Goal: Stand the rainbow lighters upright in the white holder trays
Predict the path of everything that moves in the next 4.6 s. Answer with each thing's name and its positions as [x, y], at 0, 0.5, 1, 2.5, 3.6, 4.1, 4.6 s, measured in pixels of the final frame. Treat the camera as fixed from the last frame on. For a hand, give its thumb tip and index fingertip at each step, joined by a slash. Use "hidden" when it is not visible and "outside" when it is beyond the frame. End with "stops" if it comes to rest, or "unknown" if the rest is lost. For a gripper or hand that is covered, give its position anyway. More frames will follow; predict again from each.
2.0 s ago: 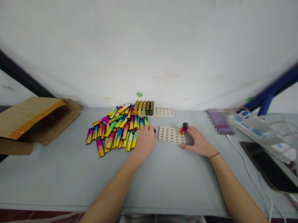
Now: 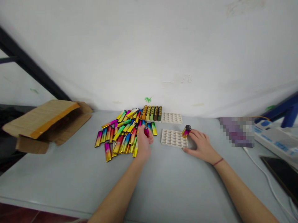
magenta-gold lighter: [147, 132] [149, 133] [165, 132] [187, 133] stops
green-gold lighter: [154, 129] [154, 129] [154, 129] hidden [156, 125] [159, 133] [158, 131]
left hand: [144, 123]/[147, 136] [147, 124]/[150, 137] [168, 132]/[168, 131] [165, 125]/[162, 124] [159, 125]/[158, 124] [156, 123]/[160, 136] [155, 124]/[158, 135]

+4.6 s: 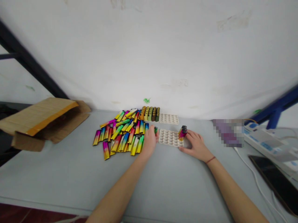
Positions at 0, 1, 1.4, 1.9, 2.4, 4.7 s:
green-gold lighter: [156, 131] [161, 128] [177, 138] [181, 137] stops
blue-gold lighter: [147, 127] [147, 127] [147, 127] [147, 127] [147, 127] [156, 132]
left hand: [153, 124]/[156, 135] [163, 127]/[164, 128] [178, 140]/[180, 137] [180, 139]/[182, 134] [167, 132]/[168, 127] [153, 124]/[156, 136]

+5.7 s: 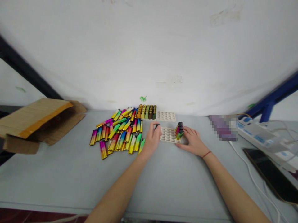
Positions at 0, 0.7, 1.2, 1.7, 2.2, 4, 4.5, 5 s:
blue-gold lighter: [157, 126] [173, 137] [178, 137] stops
green-gold lighter: [142, 146] [142, 146] [142, 146] [142, 146] [143, 148] [147, 128] hidden hidden
left hand: [158, 125]/[160, 127] [177, 139]/[180, 135] [179, 140]/[181, 136] [176, 140]/[184, 134] [144, 142]/[140, 143] [145, 121]/[147, 130] unknown

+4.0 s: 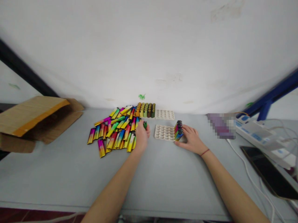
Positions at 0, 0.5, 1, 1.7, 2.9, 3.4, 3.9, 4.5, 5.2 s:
green-gold lighter: [145, 126] hidden hidden [169, 126] [173, 124] stops
magenta-gold lighter: hidden hidden hidden hidden hidden [96, 145] [141, 122] [151, 127] [146, 128]

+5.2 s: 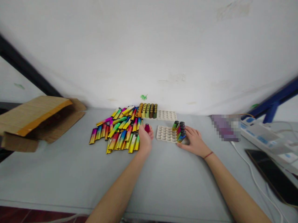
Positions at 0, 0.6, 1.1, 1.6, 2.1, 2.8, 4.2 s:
magenta-gold lighter: [148, 129] [148, 129] [158, 126] [171, 130] [176, 129] stops
left hand: [144, 124]/[148, 130] [145, 124]/[149, 131] [160, 125]/[160, 124] [172, 131]/[174, 128] [172, 131]/[177, 125] [117, 116]/[119, 113] unknown

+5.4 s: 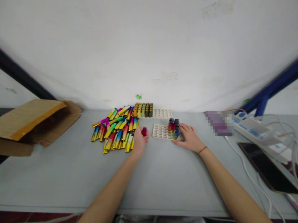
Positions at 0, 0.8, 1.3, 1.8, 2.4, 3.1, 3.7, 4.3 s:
magenta-gold lighter: [144, 131] [142, 130] [166, 127] [169, 128] stops
green-gold lighter: [134, 140] [134, 140] [134, 140] [134, 140] [134, 140] [134, 140] [138, 135] [147, 127]
left hand: [143, 126]/[145, 134] [139, 123]/[144, 129] [167, 127]/[166, 123] [170, 129]/[171, 126] [169, 130]/[170, 126] [157, 129]/[158, 126] [141, 138]/[136, 138] [152, 119]/[149, 123]

